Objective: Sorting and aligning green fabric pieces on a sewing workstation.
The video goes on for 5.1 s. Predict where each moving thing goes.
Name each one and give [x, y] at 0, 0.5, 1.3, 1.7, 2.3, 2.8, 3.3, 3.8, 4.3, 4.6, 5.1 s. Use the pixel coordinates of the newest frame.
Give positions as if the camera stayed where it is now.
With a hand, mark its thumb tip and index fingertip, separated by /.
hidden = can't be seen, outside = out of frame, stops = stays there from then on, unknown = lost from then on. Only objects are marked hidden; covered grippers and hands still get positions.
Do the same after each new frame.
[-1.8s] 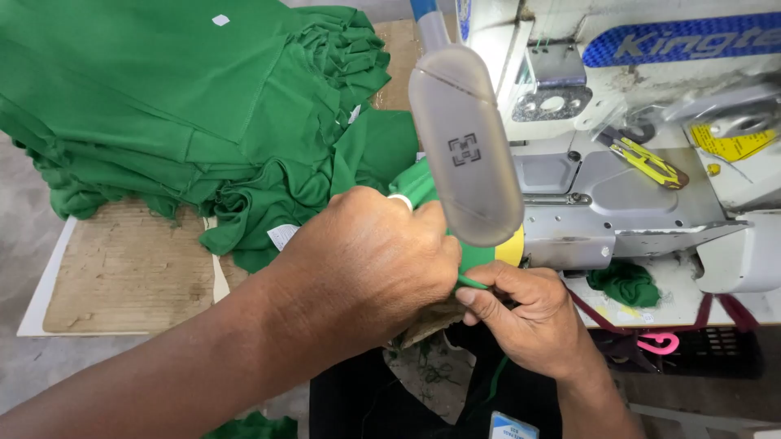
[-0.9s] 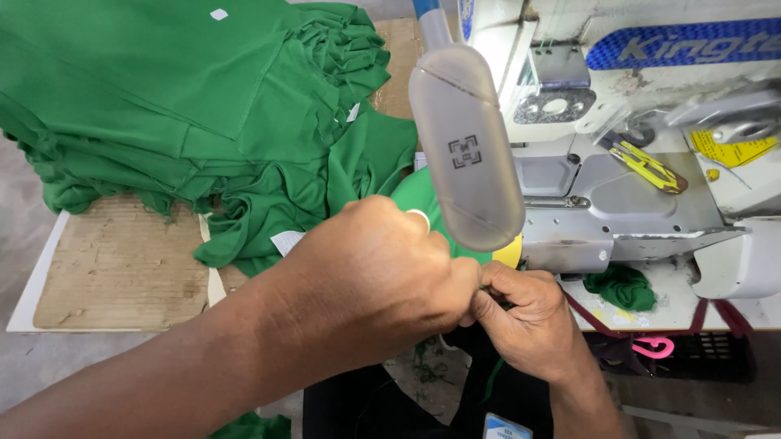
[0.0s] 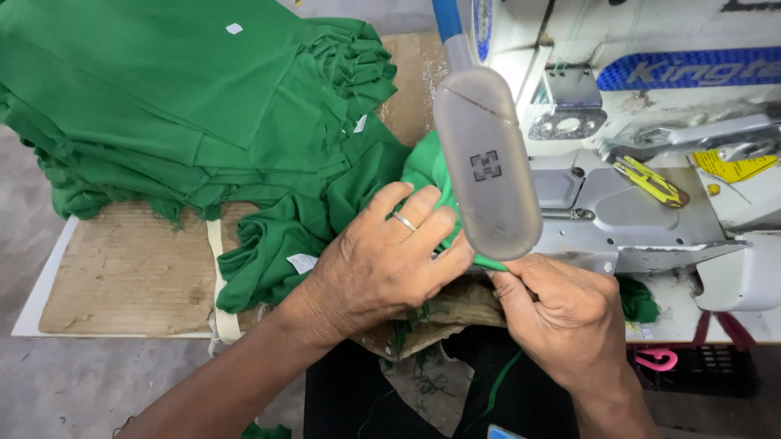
green shirt: [323, 219] [317, 217] [315, 209] [306, 224] [314, 219] [301, 223] [270, 238] [342, 292] [351, 334] [278, 401] outside
left hand: [458, 238]/[461, 234] [443, 214]/[452, 223] [439, 203]/[434, 231] [421, 203]/[437, 208] [423, 204]/[438, 214] [359, 166]/[381, 139] [235, 259]/[202, 209] [294, 276]/[246, 232] [314, 332]/[302, 337] outside outside
right hand: [504, 266]/[500, 278] [512, 251]/[511, 285] [521, 250]/[555, 296] [517, 254]/[532, 295] [454, 357]/[462, 325] [458, 362]/[461, 334] [456, 365]/[455, 339] [427, 349]/[433, 318] [363, 399]/[380, 314] [459, 363]/[437, 342] outside

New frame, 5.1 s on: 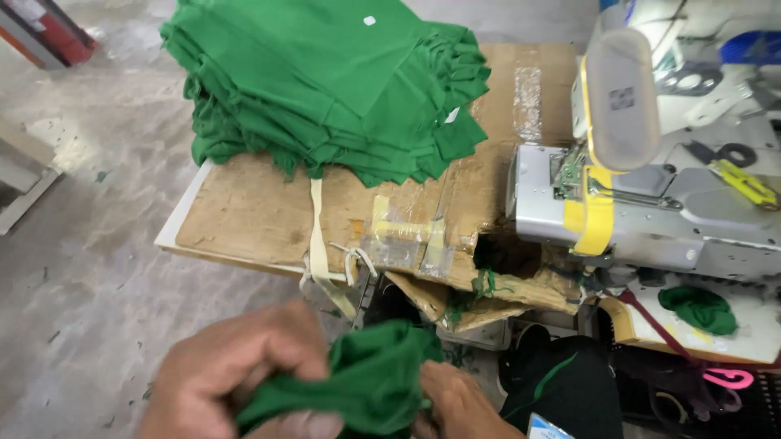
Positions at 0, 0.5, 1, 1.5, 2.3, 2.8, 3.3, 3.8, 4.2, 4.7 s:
green shirt: [366, 378] [392, 219] [396, 234] [390, 232] [397, 226] [401, 218] [399, 205] [406, 201] [409, 208] [403, 200]
left hand: [346, 423]/[316, 402] [280, 46]/[265, 43] [501, 301]/[507, 296] [499, 305]/[510, 306] [504, 321]/[505, 321] [462, 259]/[470, 255] [481, 266]/[492, 249] [478, 269]/[463, 261] [439, 253]/[457, 246] [504, 182]/[505, 190]
right hand: [414, 403]/[397, 402] [736, 344]/[744, 343] [523, 321]/[520, 309] [517, 335]/[536, 331] [512, 355]/[515, 324] [574, 292]/[575, 280] [564, 277]/[560, 268] [529, 330]/[546, 276] [560, 305]/[551, 286] [538, 348]/[533, 339]

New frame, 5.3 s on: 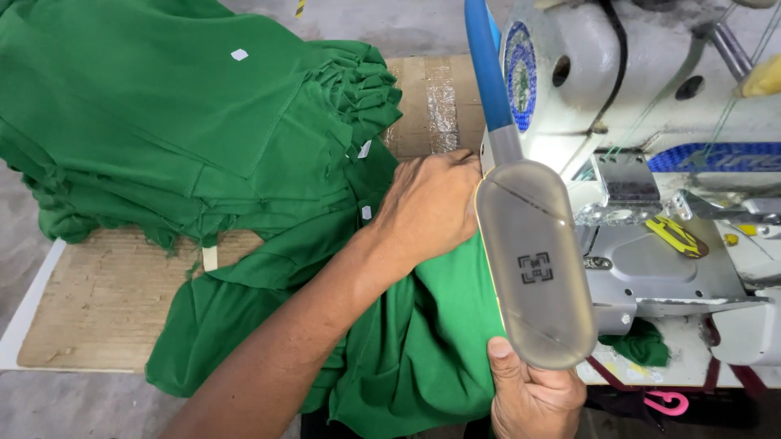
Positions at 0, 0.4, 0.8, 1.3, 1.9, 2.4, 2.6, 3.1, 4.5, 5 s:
green shirt: [390, 317] [397, 329] [399, 333] [404, 290] [373, 326] [369, 305] [373, 310] [373, 304] [382, 296] [383, 305]
left hand: [468, 194]/[465, 190] [477, 193]/[473, 174] [479, 191]/[467, 172] [397, 293]/[376, 254] [289, 437]/[326, 416] outside/[407, 408] [386, 407]/[367, 366] [401, 226]/[391, 217] [370, 309]/[317, 265] [381, 249]/[355, 243]
right hand: [498, 339]/[516, 327] [501, 337]/[483, 333] [480, 357]/[482, 335] [463, 387]/[461, 365] outside/[459, 434] [465, 360]/[484, 333] [475, 357]/[481, 344] [483, 344]/[484, 336] [478, 340]/[481, 332] [477, 339]/[480, 334]

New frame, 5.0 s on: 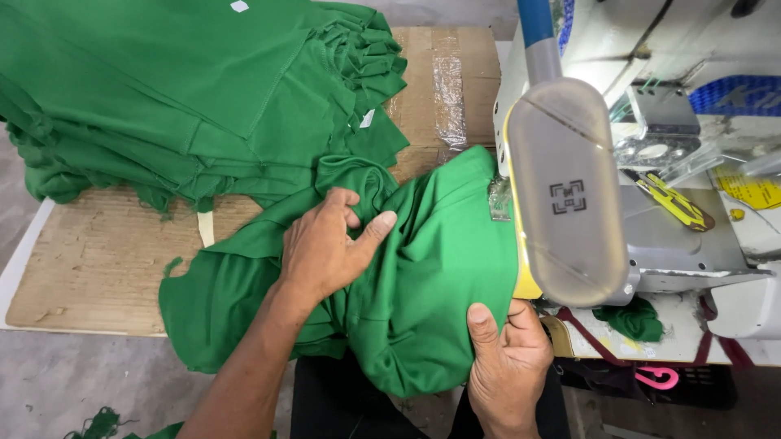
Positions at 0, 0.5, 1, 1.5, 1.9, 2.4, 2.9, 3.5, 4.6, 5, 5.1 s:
green shirt: [384, 274] [371, 269] [378, 290] [421, 264] [429, 271] [403, 271] [411, 249] [422, 277] [399, 270] [390, 284] [388, 285]
left hand: [384, 218]/[357, 213] [283, 258]/[282, 274] [305, 433]/outside [431, 385]/[420, 386] [417, 286]/[393, 260] [366, 219]/[331, 233] [462, 253]/[473, 236] [454, 218]/[433, 203] [439, 181]/[418, 178] [458, 183]/[449, 182] [431, 156]/[430, 163]
right hand: [479, 309]/[481, 306] [482, 308]/[484, 302] [477, 305]/[481, 299] [480, 304]/[481, 299] [476, 331]/[471, 320] [486, 317]/[473, 322] [493, 288]/[484, 321] [530, 263]/[511, 274] [486, 300]/[479, 319] [469, 355]/[467, 356] [471, 358]/[470, 360]

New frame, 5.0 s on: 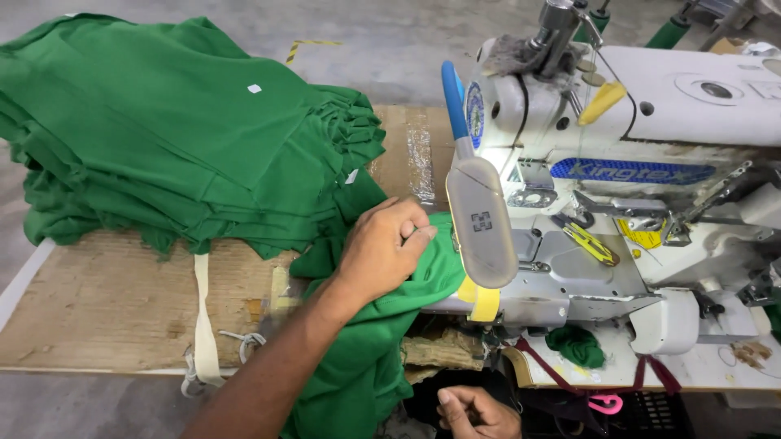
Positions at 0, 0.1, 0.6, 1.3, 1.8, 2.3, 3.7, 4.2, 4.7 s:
green shirt: [372, 317] [370, 318] [349, 374] [385, 418] [378, 417] [367, 421] outside outside outside
left hand: [428, 230]/[421, 230] [407, 209]/[406, 214] [361, 274]/[348, 289] [389, 387]/[384, 339] [372, 429]/[365, 403] [354, 429]/outside unknown
right hand: [443, 388]/[441, 390] [445, 392]/[444, 395] [442, 400]/[439, 402] [413, 421]/[411, 411] outside outside outside unknown

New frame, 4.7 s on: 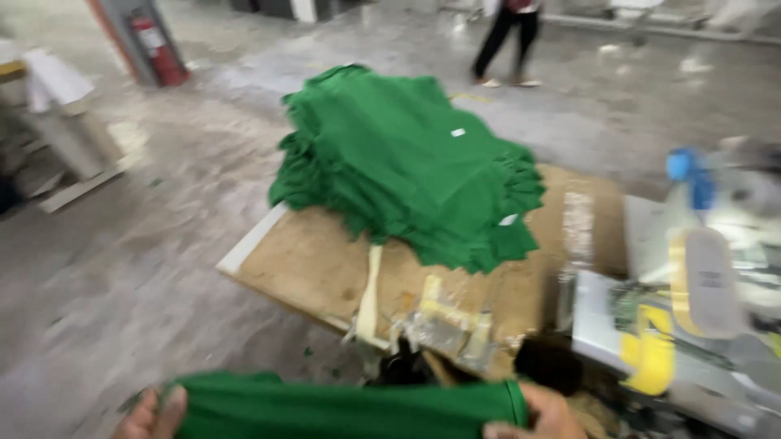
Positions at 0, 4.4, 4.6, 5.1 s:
green shirt: [397, 146] [475, 277] [468, 292] [499, 308]
left hand: [153, 384]/[138, 393] [461, 196]/[447, 208] [509, 212]/[506, 225] [492, 189]/[492, 209]
right hand: [473, 412]/[476, 393] [450, 427]/[452, 397] [458, 341]/[489, 309] [552, 417]/[549, 394]

